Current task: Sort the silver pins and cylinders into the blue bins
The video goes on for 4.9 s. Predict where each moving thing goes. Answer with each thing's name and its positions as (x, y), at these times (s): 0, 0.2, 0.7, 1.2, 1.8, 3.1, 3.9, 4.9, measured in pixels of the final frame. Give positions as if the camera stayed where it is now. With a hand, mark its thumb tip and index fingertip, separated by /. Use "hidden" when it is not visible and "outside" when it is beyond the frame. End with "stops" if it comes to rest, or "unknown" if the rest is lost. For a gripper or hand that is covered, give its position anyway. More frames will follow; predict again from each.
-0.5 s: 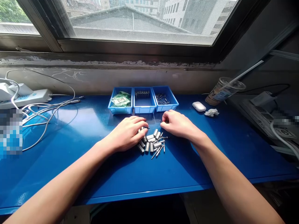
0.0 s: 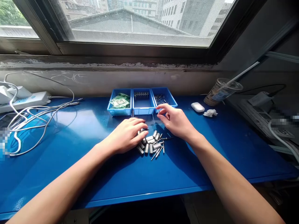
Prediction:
thin silver pin: (158, 113) (157, 113) (158, 110) (167, 98) hidden hidden hidden hidden
thin silver pin: (147, 129) (147, 129) (147, 129) (147, 129) (147, 129) (147, 126) (145, 127) (154, 113)
left hand: (148, 132)/(148, 129) (148, 132)/(148, 129) (148, 133)/(148, 129) (149, 132)/(148, 129) (142, 129)/(147, 127) (141, 127)/(147, 128) (142, 127)/(143, 127) (141, 121)/(142, 106)
right hand: (159, 115)/(156, 111) (159, 114)/(154, 112) (159, 112)/(154, 109) (173, 96)/(172, 101) (161, 109)/(162, 112) (148, 125)/(149, 127) (149, 126)/(151, 127) (152, 112)/(156, 114)

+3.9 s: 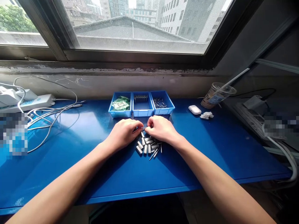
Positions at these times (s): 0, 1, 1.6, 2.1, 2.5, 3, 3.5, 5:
thin silver pin: (144, 129) (151, 115) (159, 110) (162, 106) hidden hidden hidden hidden
left hand: (141, 129)/(142, 129) (140, 124)/(141, 109) (147, 135)/(148, 129) (148, 136)/(147, 133) (148, 136)/(147, 130) (147, 134)/(147, 129) (141, 130)/(145, 129) (142, 126)/(144, 123)
right hand: (148, 128)/(149, 130) (150, 115)/(153, 117) (159, 108)/(161, 110) (164, 105)/(164, 110) (158, 108)/(157, 109) (146, 125)/(145, 127) (151, 123)/(150, 125) (145, 125)/(145, 129)

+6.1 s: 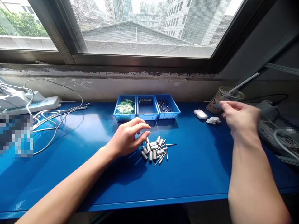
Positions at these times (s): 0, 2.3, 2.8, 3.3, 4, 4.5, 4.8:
right hand: (218, 104)/(219, 102) (208, 104)/(235, 102) (216, 109)/(232, 105) (226, 114)/(225, 113) (222, 116)/(224, 116) (223, 116)/(228, 121) (226, 119)/(226, 116)

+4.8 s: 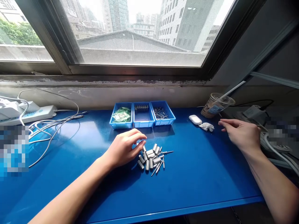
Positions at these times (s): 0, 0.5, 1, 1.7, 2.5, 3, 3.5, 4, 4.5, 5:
left hand: (144, 142)/(147, 140) (143, 141)/(147, 140) (141, 138)/(151, 134) (135, 133)/(153, 139) (136, 134)/(153, 142) (135, 133)/(152, 143) (134, 131)/(153, 140) (135, 133)/(154, 140) (135, 135)/(156, 140) (133, 134)/(154, 140)
right hand: (220, 124)/(219, 122) (220, 125)/(221, 123) (160, 135)/(155, 124) (143, 136)/(139, 135) (147, 140)/(137, 137) (147, 141)/(137, 136) (146, 140)/(137, 135) (148, 140)/(138, 136) stops

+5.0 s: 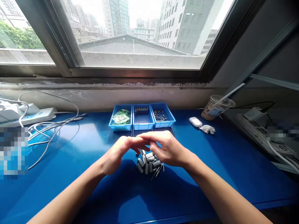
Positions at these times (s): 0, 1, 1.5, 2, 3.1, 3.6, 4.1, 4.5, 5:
crumpled white tissue: (207, 129) (207, 129) (207, 129) (211, 128) (139, 135) (139, 135) (140, 137) (145, 138) (143, 133)
left hand: (132, 137)/(153, 143) (133, 142)/(155, 146) (147, 145)/(152, 139) (149, 149)/(153, 145) (138, 136)/(140, 124) (137, 135)/(142, 137) (140, 136)/(140, 148) (142, 144)/(144, 149) (141, 139)/(144, 140)
right hand: (148, 144)/(136, 139) (140, 143)/(138, 143) (205, 121)/(207, 120) (208, 125)/(209, 128) (142, 138)/(133, 124) (140, 138)/(139, 119) (142, 140)/(138, 140) (144, 142)/(147, 147) (143, 137)/(139, 137)

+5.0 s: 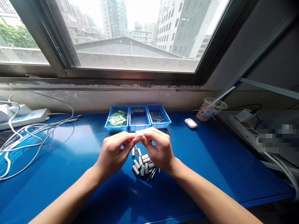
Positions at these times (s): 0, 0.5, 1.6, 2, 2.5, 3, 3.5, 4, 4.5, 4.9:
crumpled white tissue: (139, 134) (134, 135) (138, 137) (140, 133) (134, 139) (134, 142) (194, 110) (206, 126) stops
left hand: (137, 140)/(140, 141) (135, 136)/(132, 147) (136, 138)/(134, 123) (133, 141)/(142, 130) (134, 142)/(134, 146) (135, 144)/(130, 154) (133, 148)/(139, 152) (132, 148)/(134, 155) (126, 131)/(124, 120) (132, 139)/(130, 123)
right hand: (139, 138)/(135, 138) (141, 138)/(131, 127) (141, 138)/(137, 132) (139, 139)/(142, 134) (137, 144)/(136, 140) (136, 145)/(134, 142) (196, 107)/(197, 108) (164, 127)/(164, 125) (150, 130)/(151, 121) (148, 133)/(150, 121)

